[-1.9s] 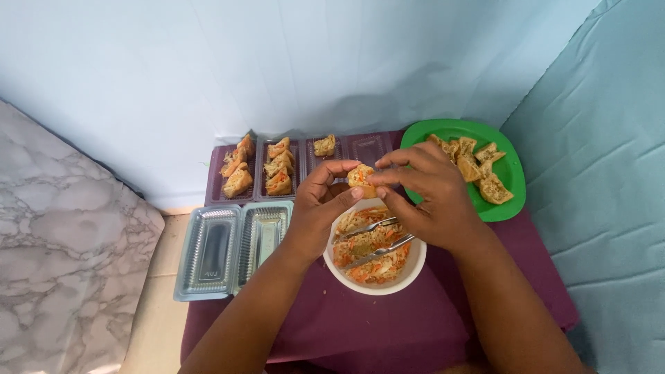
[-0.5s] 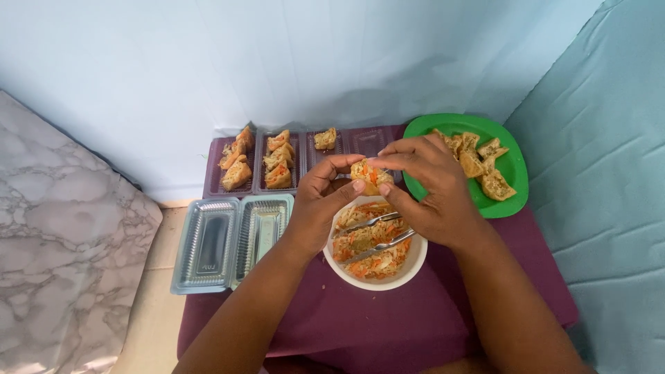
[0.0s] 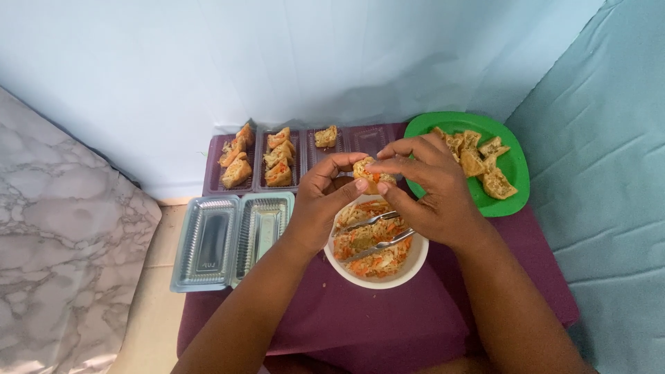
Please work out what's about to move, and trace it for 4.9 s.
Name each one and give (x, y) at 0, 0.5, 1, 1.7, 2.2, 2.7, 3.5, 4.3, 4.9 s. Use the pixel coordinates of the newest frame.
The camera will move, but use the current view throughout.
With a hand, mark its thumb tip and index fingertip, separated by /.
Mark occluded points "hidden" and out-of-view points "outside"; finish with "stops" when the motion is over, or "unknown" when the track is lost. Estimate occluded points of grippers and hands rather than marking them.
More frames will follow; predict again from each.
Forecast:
right hand: (382, 180)/(368, 165) (375, 186)/(363, 174) (377, 181)/(368, 166) (373, 188)/(361, 168) (374, 188)/(366, 171) (369, 190)/(363, 163) (394, 175)/(375, 165) (386, 166)/(378, 166) (394, 163)/(381, 169)

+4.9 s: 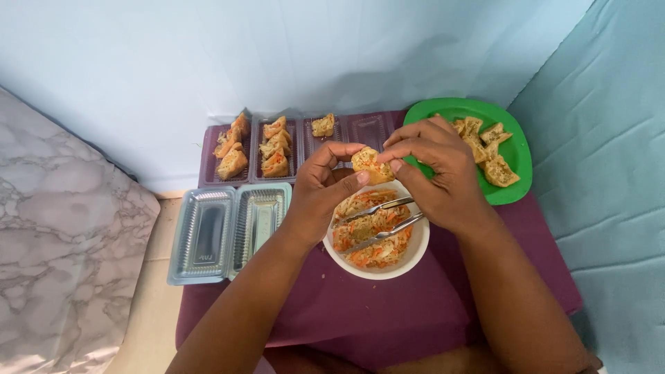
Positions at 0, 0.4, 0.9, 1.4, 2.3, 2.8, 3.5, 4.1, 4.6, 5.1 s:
right hand: (393, 153)/(380, 160) (397, 157)/(384, 160) (392, 161)/(377, 154) (388, 163)/(377, 167) (397, 156)/(381, 153) (404, 152)/(390, 157) (399, 159)/(382, 156) (382, 186)/(366, 166) (378, 190)/(360, 160) (383, 188)/(364, 167)

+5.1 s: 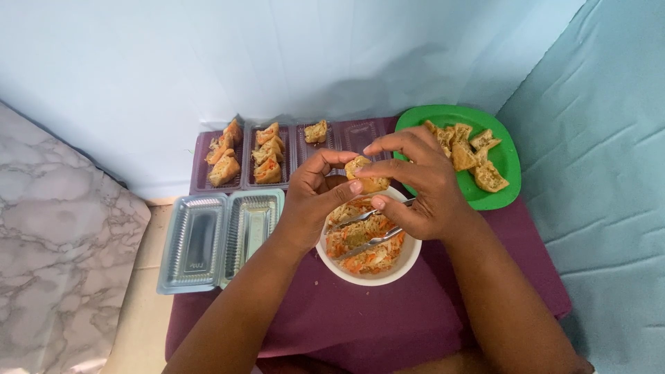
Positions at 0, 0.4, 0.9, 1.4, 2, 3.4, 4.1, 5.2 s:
left hand: (361, 184)/(355, 159) (361, 186)/(356, 159) (363, 187)/(357, 160) (365, 191)/(355, 163) (365, 189)/(354, 163) (378, 199)/(354, 140) (377, 196)/(355, 136) (375, 195)/(359, 141)
right hand: (374, 193)/(356, 172) (375, 185)/(363, 164) (383, 177)/(371, 157) (395, 165)/(379, 155) (391, 173)/(381, 167) (375, 175)/(365, 163) (372, 182)/(362, 166) (361, 201)/(347, 172)

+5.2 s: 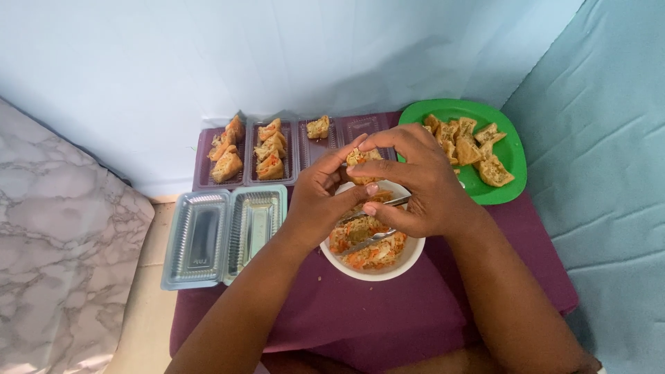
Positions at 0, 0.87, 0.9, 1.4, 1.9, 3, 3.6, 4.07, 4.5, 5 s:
stuffed fried tofu piece: (364, 164) (366, 170) (365, 170) (366, 172) (368, 177) (397, 155) (370, 165) (360, 160) stops
left hand: (377, 194)/(361, 140) (378, 197)/(365, 142) (379, 198)/(365, 143) (380, 201)/(368, 149) (381, 205)/(368, 149) (366, 188)/(352, 209) (376, 188)/(347, 142) (348, 176)/(339, 159) (356, 177)/(343, 152) (351, 172)/(346, 142)
right hand: (363, 200)/(348, 171) (368, 198)/(355, 162) (367, 198)/(354, 160) (369, 193)/(356, 148) (368, 196)/(361, 167) (384, 177)/(410, 120) (365, 183)/(380, 131) (366, 177)/(374, 132) (368, 173)/(371, 133) (371, 170)/(373, 144)

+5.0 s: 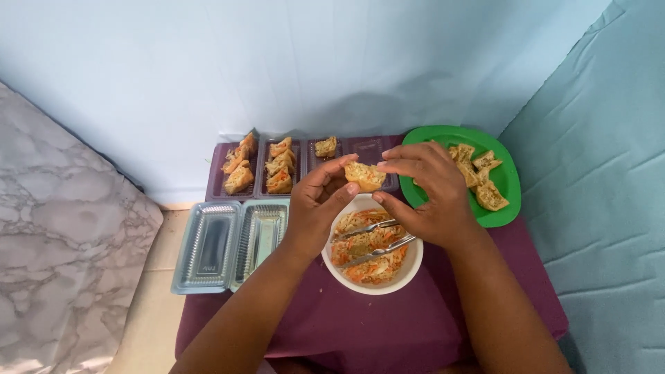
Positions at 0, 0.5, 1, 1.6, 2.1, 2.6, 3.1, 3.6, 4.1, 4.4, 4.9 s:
stuffed fried tofu piece: (364, 177) (368, 178) (365, 178) (367, 180) (376, 187) (374, 185) (374, 184) (373, 184) (372, 182) stops
left hand: (358, 188)/(353, 160) (374, 204)/(364, 158) (368, 199)/(360, 157) (373, 201)/(363, 155) (386, 214)/(376, 165) (384, 207)/(373, 164) (385, 209)/(372, 164) (383, 207)/(371, 164) (378, 201)/(367, 163) (368, 192)/(364, 155) (373, 197)/(365, 153)
right hand: (376, 187)/(379, 164) (372, 191)/(375, 171) (371, 205)/(361, 173) (367, 207)/(361, 172) (386, 176)/(392, 177) (398, 174)/(386, 171) (406, 171)/(388, 167) (399, 175)/(383, 169) (393, 179)/(379, 171) (378, 194)/(374, 176) (381, 193)/(376, 171)

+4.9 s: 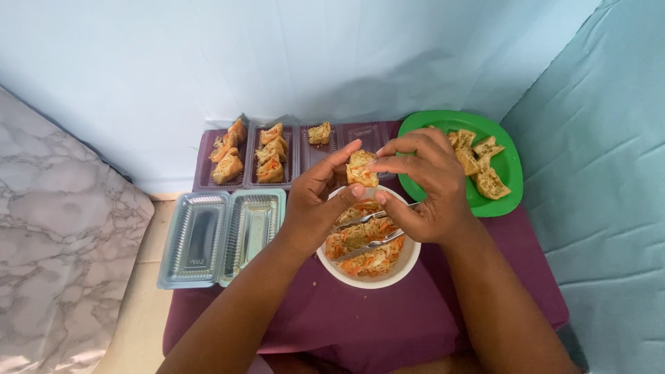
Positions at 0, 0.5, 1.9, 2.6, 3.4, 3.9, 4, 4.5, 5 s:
stuffed fried tofu piece: (362, 169) (362, 171) (365, 177) (373, 181) (371, 171) (363, 174) (364, 174) (369, 179) (369, 182)
left hand: (365, 191)/(357, 143) (367, 191)/(357, 144) (370, 205)/(357, 158) (366, 196)/(360, 158) (366, 193)/(360, 161) (361, 184)/(358, 159) (362, 187)/(360, 160) stops
right hand: (373, 186)/(368, 163) (373, 187)/(368, 175) (365, 200)/(374, 140) (367, 202)/(366, 161) (368, 190)/(373, 153) (381, 183)/(365, 174) (379, 179)/(367, 172) (381, 173)/(369, 162) (377, 182)/(366, 161)

